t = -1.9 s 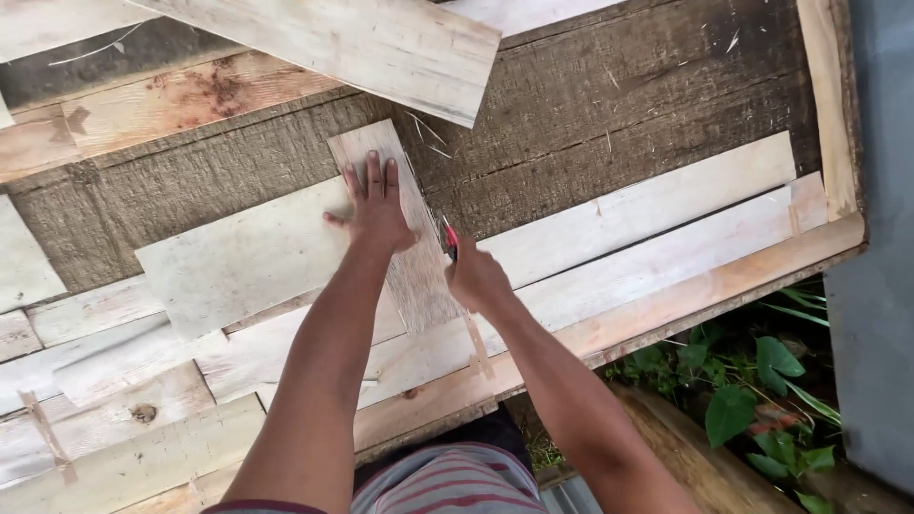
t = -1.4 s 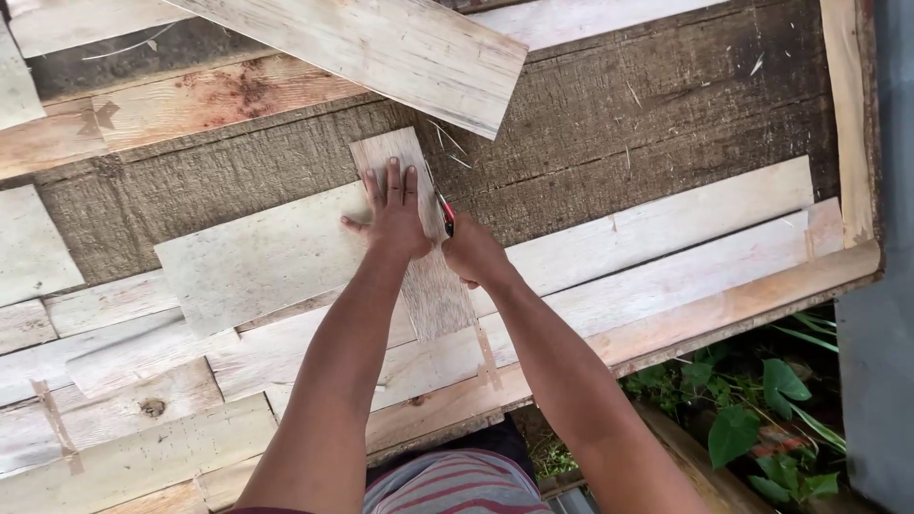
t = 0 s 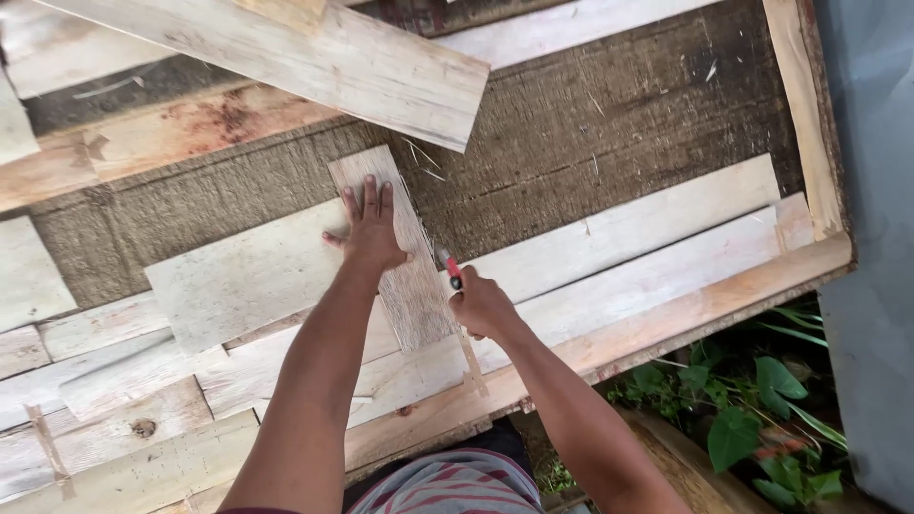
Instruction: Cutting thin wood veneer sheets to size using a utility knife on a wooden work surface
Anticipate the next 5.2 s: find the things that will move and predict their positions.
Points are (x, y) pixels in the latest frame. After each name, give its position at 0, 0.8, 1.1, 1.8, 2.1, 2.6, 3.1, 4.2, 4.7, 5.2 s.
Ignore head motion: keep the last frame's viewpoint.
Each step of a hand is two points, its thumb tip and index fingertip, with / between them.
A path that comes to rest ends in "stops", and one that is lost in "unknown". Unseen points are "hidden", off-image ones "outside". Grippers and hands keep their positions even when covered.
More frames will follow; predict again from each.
red utility knife: (453, 270) (437, 204) (407, 166) (447, 193) (447, 196) (452, 195) (447, 124) (412, 220) (446, 235) (540, 217)
short wooden guide board: (394, 248) (371, 253) (371, 253) (371, 253) (372, 257) (372, 257) (372, 257) (369, 256) (406, 258) (499, 233)
left hand: (411, 259)/(387, 186) (396, 261)/(364, 193) (404, 247)/(377, 183) (407, 205)/(413, 183) (408, 190)/(418, 182) (411, 185)/(416, 182) (414, 127)/(413, 130) (320, 227)/(309, 220) (384, 263)/(368, 248) (462, 263)/(454, 249)
right hand: (457, 297)/(459, 293) (429, 224)/(443, 222) (404, 189)/(418, 183) (430, 225)/(452, 212) (435, 225)/(453, 216) (442, 221)/(451, 214) (411, 128)/(428, 128) (399, 241)/(411, 237) (434, 253)/(444, 246) (528, 234)/(538, 230)

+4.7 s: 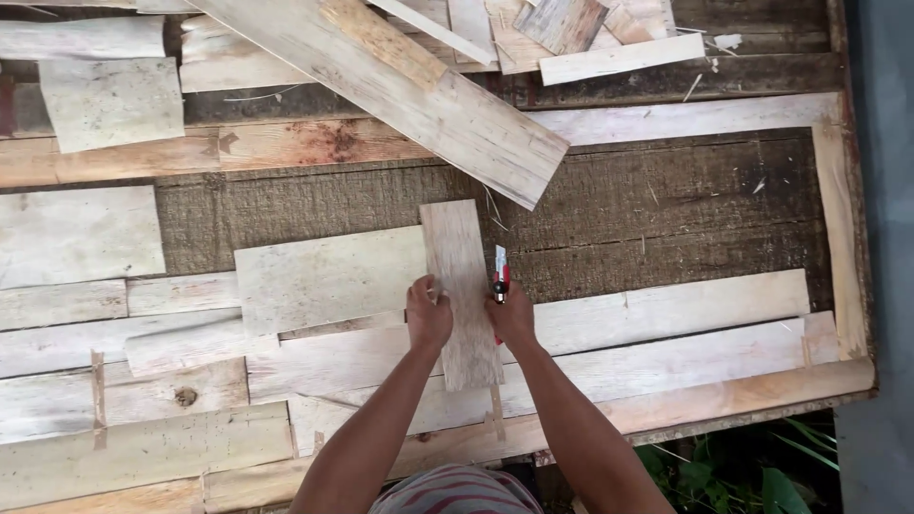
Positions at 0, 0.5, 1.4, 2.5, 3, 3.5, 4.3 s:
red utility knife: (501, 283) (589, 285) (497, 287) (490, 327) (469, 330) (427, 316) (426, 215)
short wooden guide board: (463, 296) (548, 291) (556, 288) stops
wide pale veneer sheet: (354, 278) (354, 278) (351, 279) (323, 331) (313, 331) (270, 282) (278, 209)
left hand: (442, 296)/(430, 279) (510, 312)/(504, 296) (410, 301)/(419, 306) (345, 366)/(340, 359) (340, 361)/(336, 352) (260, 318)/(259, 313) (158, 247)/(174, 256)
right hand: (488, 296)/(496, 292) (576, 298)/(584, 296) (475, 299)/(488, 292) (466, 334)/(474, 324) (449, 340)/(456, 331) (408, 324)/(419, 316) (409, 228)/(420, 221)

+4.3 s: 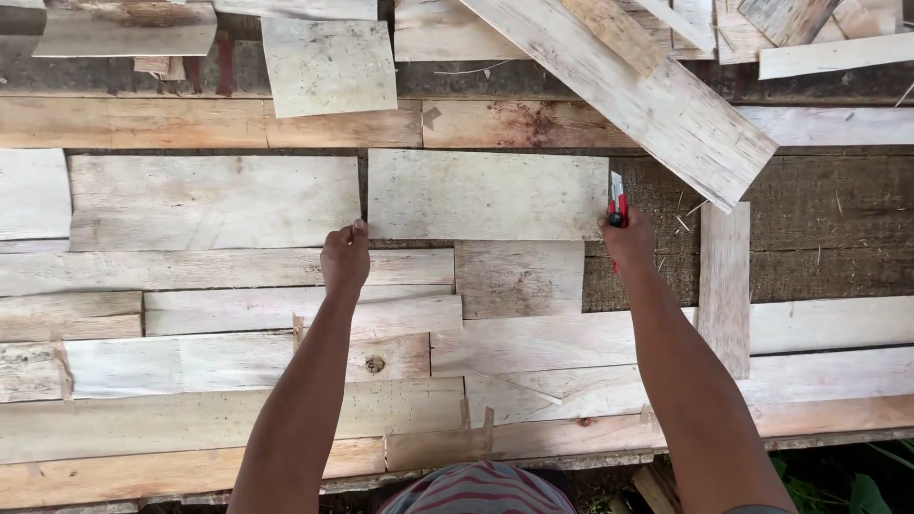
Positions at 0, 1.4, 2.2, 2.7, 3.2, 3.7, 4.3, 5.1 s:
red utility knife: (617, 210) (605, 200) (602, 204) stops
left hand: (360, 223)/(363, 231) (360, 230)/(360, 227) (414, 221)/(384, 178) (429, 220)/(401, 171) stops

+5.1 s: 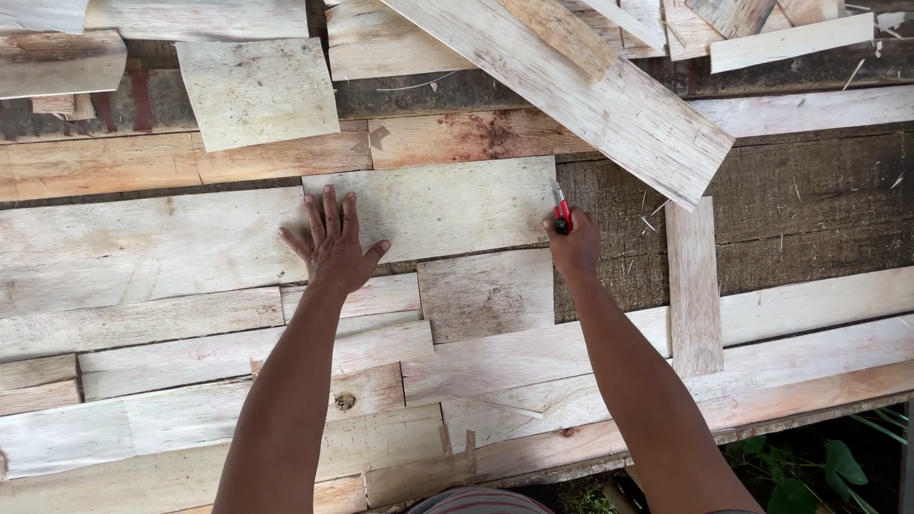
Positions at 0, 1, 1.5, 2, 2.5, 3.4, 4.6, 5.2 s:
red utility knife: (561, 213) (560, 213) (555, 206) (583, 226) (582, 224) (560, 275) (556, 232) (559, 235)
left hand: (386, 241)/(349, 194) (388, 239)/(349, 193) (390, 239)/(358, 204) (508, 296)/(470, 263) (500, 294)/(457, 265) (502, 289)/(458, 262) (500, 268)/(455, 236) (498, 268)/(454, 235)
right hand: (543, 222)/(559, 219) (543, 222)/(558, 217) (542, 220)/(555, 215) (571, 231)/(571, 226) (568, 230)/(570, 218) (551, 295)/(560, 280) (549, 241)/(554, 215) (549, 244)/(553, 212)

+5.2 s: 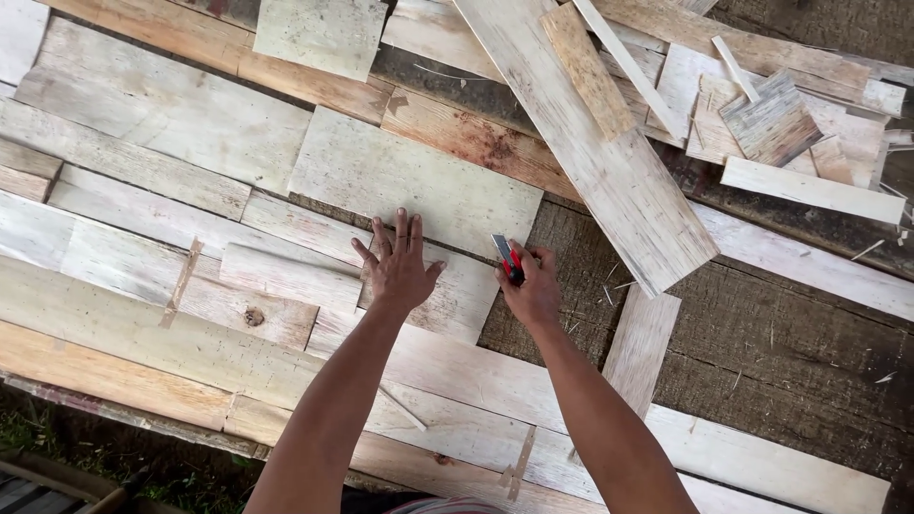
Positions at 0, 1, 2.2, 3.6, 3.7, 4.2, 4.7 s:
red utility knife: (510, 263) (629, 211) (569, 301) (396, 410) (386, 406) (416, 389) (411, 391)
long narrow veneer strip: (596, 21) (596, 21) (495, 54) (26, 238) (27, 242) (67, 232) (137, 265)
left hand: (441, 265)/(415, 216) (554, 217)/(542, 159) (519, 245)/(504, 224) (297, 326)/(305, 314) (294, 327)/(302, 315) (290, 307)/(298, 300) (280, 297)/(286, 293)
right hand: (497, 267)/(514, 240) (603, 216)/(619, 208) (549, 284)/(558, 279) (371, 391)/(394, 377) (363, 384)/(385, 372) (398, 365)/(414, 366) (401, 365)/(408, 370)

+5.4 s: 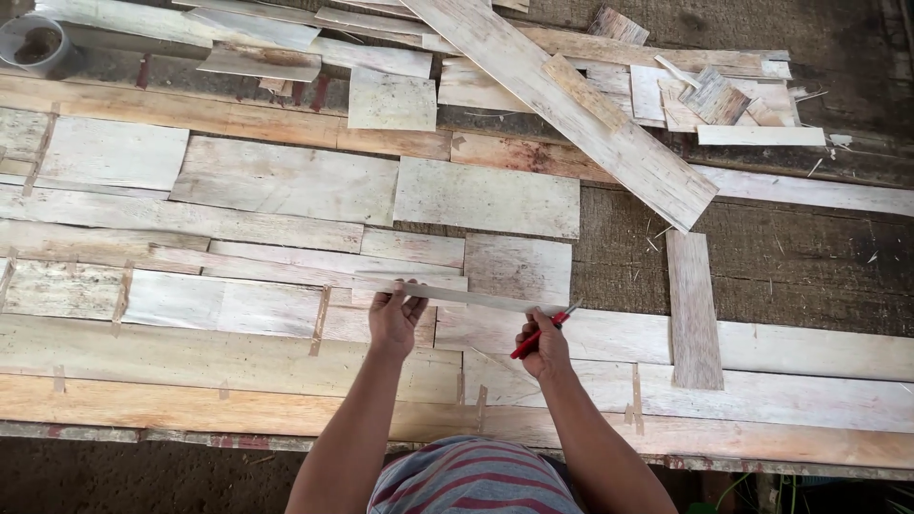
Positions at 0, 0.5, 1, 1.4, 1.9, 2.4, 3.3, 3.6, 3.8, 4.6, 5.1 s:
red utility knife: (543, 331) (553, 333) (570, 349) (615, 368) (674, 348) (692, 345) (632, 302) (597, 272) (583, 269) stops
long narrow veneer strip: (364, 283) (393, 300) (467, 318) (514, 331) (575, 325) (599, 322) (606, 329) (598, 327) stops
left hand: (398, 284)/(400, 282) (385, 296)/(388, 295) (427, 312)/(428, 312) (445, 317)/(448, 314) (491, 320)/(492, 318) (503, 322)/(505, 320) (573, 290)/(542, 259) (568, 282)/(534, 240) (566, 281)/(530, 240) (564, 283)/(528, 242) (570, 266)/(529, 215)
right hand: (532, 307)/(530, 313) (540, 312)/(542, 319) (559, 327)/(556, 336) (605, 342)/(601, 351) (660, 328)/(657, 337) (675, 325)/(680, 337) (612, 301)/(614, 298) (586, 276)/(586, 269) (580, 281)/(578, 259) (576, 287)/(575, 269) (577, 284)/(575, 267)

